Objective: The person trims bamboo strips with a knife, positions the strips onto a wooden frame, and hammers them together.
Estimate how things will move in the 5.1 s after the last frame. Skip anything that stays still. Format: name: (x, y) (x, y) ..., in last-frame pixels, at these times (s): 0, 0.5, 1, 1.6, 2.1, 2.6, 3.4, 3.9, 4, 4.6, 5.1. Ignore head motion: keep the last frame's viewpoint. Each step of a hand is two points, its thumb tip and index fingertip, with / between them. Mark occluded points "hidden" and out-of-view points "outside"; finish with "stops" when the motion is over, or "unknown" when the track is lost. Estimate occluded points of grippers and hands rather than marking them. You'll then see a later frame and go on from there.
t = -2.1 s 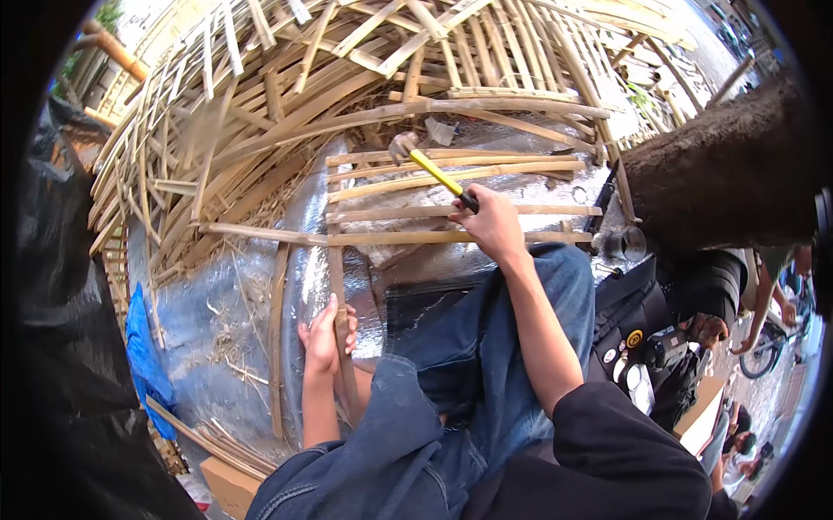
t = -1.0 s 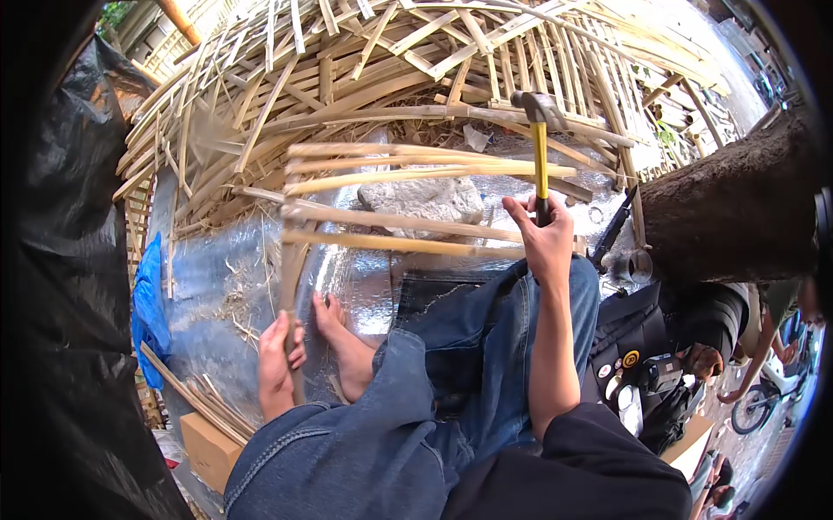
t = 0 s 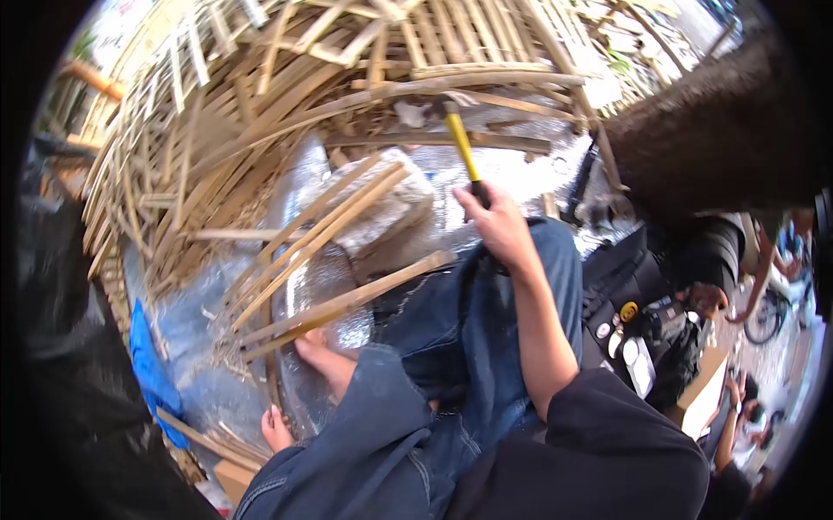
yellow-handled claw hammer: (463, 149) (538, 228) (331, 209) (499, 114) (498, 130) (503, 126) (566, 162) (705, 179) (763, 187) hidden outside
wide brown bamboo strip: (549, 208) (549, 208) (549, 208) (549, 208) (549, 208) (549, 208) (566, 253) (635, 317) (667, 324) (676, 212) (352, 149)
long narrow bamboo strip: (436, 140) (436, 140) (436, 140) (436, 140) (432, 139) (453, 148) stops
left hand: (273, 403)/(274, 404) (287, 399)/(278, 399) (356, 325)/(375, 304) (316, 330)/(321, 321) (328, 328)/(334, 321) (345, 330)/(350, 322) (312, 337)/(316, 324) (312, 322)/(317, 308) (320, 323)/(325, 309) (464, 332)/(468, 290) (466, 303)/(467, 278)
right hand: (456, 191)/(464, 207) (529, 269)/(532, 280) (345, 266)/(354, 274) (504, 152)/(520, 142) (523, 150)/(531, 143) (524, 164)/(539, 156) (569, 211)/(577, 206) (674, 239)/(665, 223) (732, 250)/(712, 217) unknown

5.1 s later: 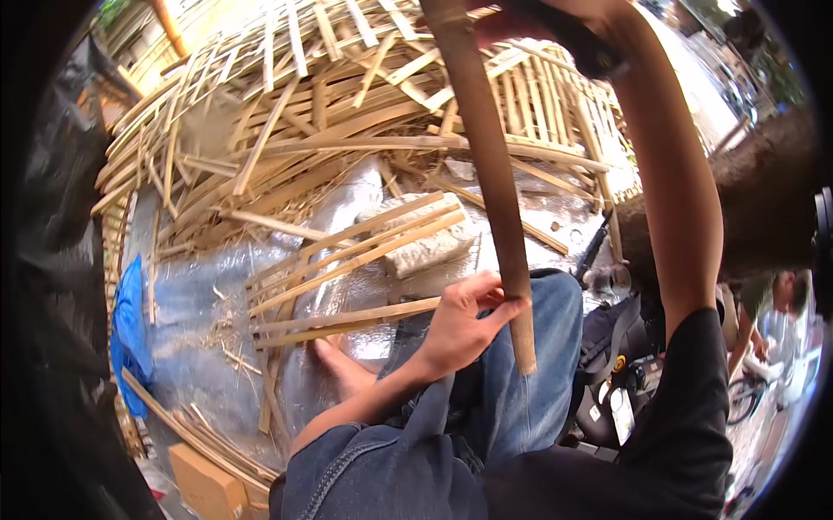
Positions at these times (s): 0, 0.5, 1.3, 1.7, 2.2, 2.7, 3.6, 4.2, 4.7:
yellow-handled claw hammer: (553, 23) (514, 188) (536, 210) (575, 281) (566, 272) (513, 274) (494, 271) (500, 280) (505, 281)
wide brown bamboo strip: (492, 175) (483, 243) (511, 254) (551, 316) (540, 310) (491, 314) (480, 317) (474, 310) (469, 310)
left hand: (524, 308)/(526, 291) (513, 324)/(506, 315) (482, 329)/(478, 307) (441, 323)/(437, 290) (434, 309)/(436, 285) (439, 323)/(440, 305) (403, 212)/(402, 201) (414, 214)/(416, 202) (410, 213)/(414, 199)
right hand: outside/(430, 14) (487, 271)/(500, 248) (511, 285)/(536, 275) (546, 332)/(570, 325) (536, 323)/(563, 316) (489, 321)/(517, 315) (476, 324)/(505, 316) (475, 323)/(502, 320) (472, 327)/(501, 327)

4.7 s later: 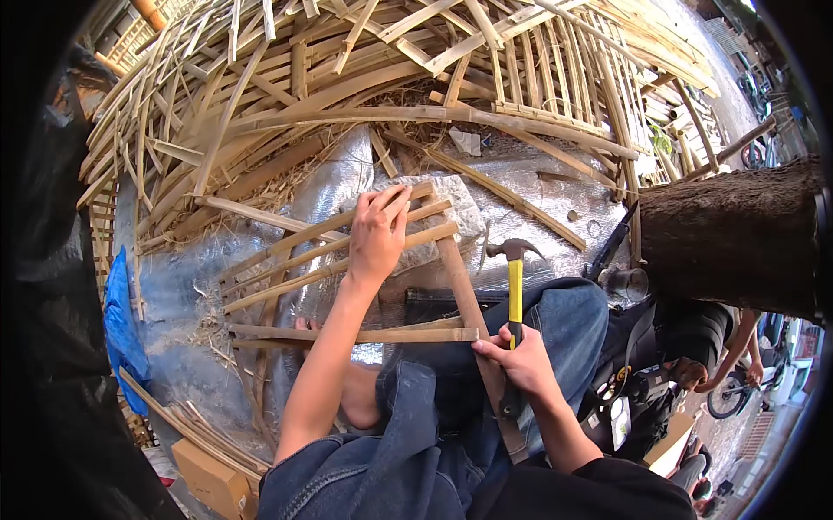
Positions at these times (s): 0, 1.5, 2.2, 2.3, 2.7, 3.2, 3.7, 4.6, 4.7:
yellow-handled claw hammer: (515, 294) (496, 305) (490, 310) (491, 309) (490, 305) (494, 299) stops
wide brown bamboo strip: (472, 322) (465, 346) (450, 358) (449, 356) (449, 353) (456, 344) (469, 334) (462, 341) (460, 339)
left hand: (404, 207)/(410, 189) (412, 341)/(408, 322) (411, 357)/(397, 334) (412, 357)/(399, 334) (399, 213)/(399, 196) (407, 195)/(396, 178) (409, 190)/(385, 181) stops
right hand: (475, 346)/(507, 347) (461, 355)/(494, 353) (444, 357)/(477, 358) (445, 356)/(477, 357) (445, 354)/(481, 358) (449, 352)/(481, 355) (460, 349)/(487, 348) (472, 349)/(503, 343) (473, 353)/(503, 345)

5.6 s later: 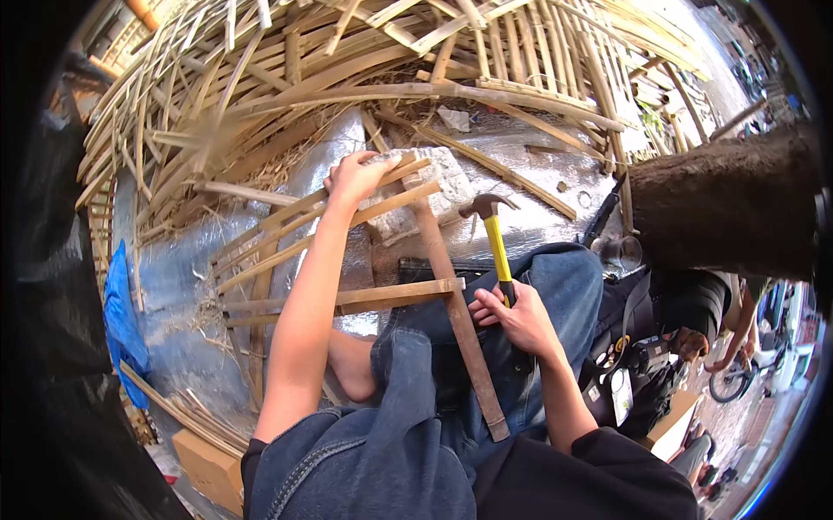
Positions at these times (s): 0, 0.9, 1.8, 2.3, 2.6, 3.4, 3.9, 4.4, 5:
yellow-handled claw hammer: (497, 250) (508, 223) (499, 220) stops
bamboo slat frame: (328, 247) (335, 247) (325, 257) (325, 257) (332, 249) (345, 247) (352, 246) stops
left hand: (395, 164)/(372, 156) (394, 159)/(373, 155) (303, 170)/(296, 164) (214, 323)/(213, 320) (219, 284)/(219, 289) (231, 271)/(216, 268) (239, 268)/(231, 267) (223, 277)/(222, 284) (208, 301)/(210, 307)
right hand: (476, 293)/(495, 305) (490, 251)/(510, 270) (494, 243)/(505, 261) (493, 241)/(508, 259) (492, 244)/(507, 262) (493, 248)/(505, 269) stops

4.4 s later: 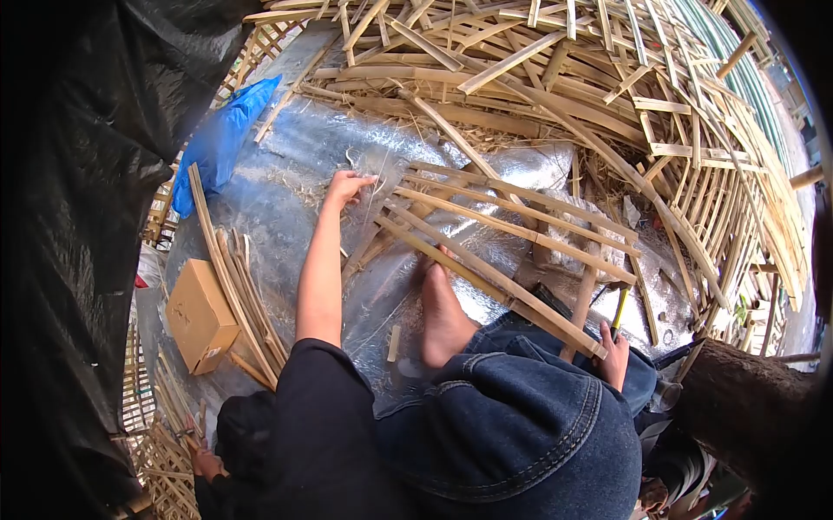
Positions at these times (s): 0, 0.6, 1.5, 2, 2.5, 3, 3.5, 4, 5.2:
yellow-handled claw hammer: (620, 309) (619, 310) (629, 315) (637, 292) (632, 287) (630, 297) (635, 303) (634, 304) (651, 208)
wide brown bamboo strip: (582, 302) (582, 302) (582, 302) (582, 302) (575, 323) (578, 339) stops
left hand: (375, 179)/(366, 184) (343, 186)/(338, 191) (343, 203)/(338, 199) (345, 184)/(344, 178) (579, 203)/(581, 201) (585, 199)/(589, 195) (611, 228)/(614, 223) stops
right hand: (605, 323)/(600, 345) (604, 324)/(600, 344) (612, 323)/(605, 340) (606, 308)/(614, 319) (591, 303)/(607, 309) (593, 314)/(605, 319) (596, 317)/(609, 321) (595, 318)/(609, 324) (624, 234)/(630, 229)

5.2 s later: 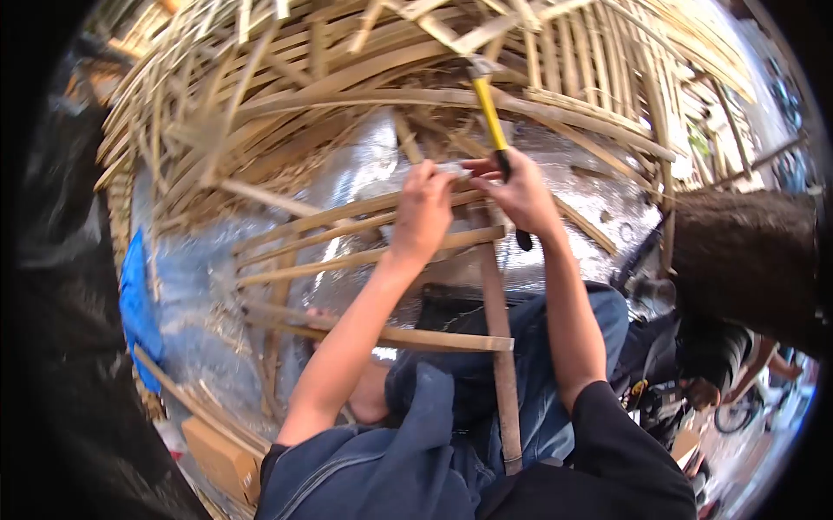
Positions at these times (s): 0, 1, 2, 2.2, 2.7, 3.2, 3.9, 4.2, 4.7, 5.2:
yellow-handled claw hammer: (492, 123) (501, 130) (502, 131) (502, 132) (501, 131) (501, 130) (501, 131) (515, 128) (519, 213) (520, 194)
bamboo slat frame: (364, 273) (370, 271) (377, 264) (380, 264) (379, 266) (379, 266) (378, 265) (373, 263) (367, 267) (364, 267)
small metal nail: hidden hidden (455, 171) (459, 165) (476, 171) (477, 171) (473, 173) (472, 174) (468, 180) (474, 178)
left hand: (450, 183)/(452, 177) (450, 182)/(451, 173) (453, 176)/(451, 166) (458, 169)/(454, 160) (470, 173)/(469, 164) (474, 173)/(472, 166) (471, 173)/(466, 171) stops
right hand: (474, 180)/(481, 166) (481, 181)/(504, 171) (481, 180)/(488, 169) (481, 180)/(489, 168) (480, 180)/(486, 168) (480, 178)/(484, 168) (480, 179)/(486, 167) (500, 162)/(511, 174) (533, 243)/(538, 250) (531, 236)/(535, 249)

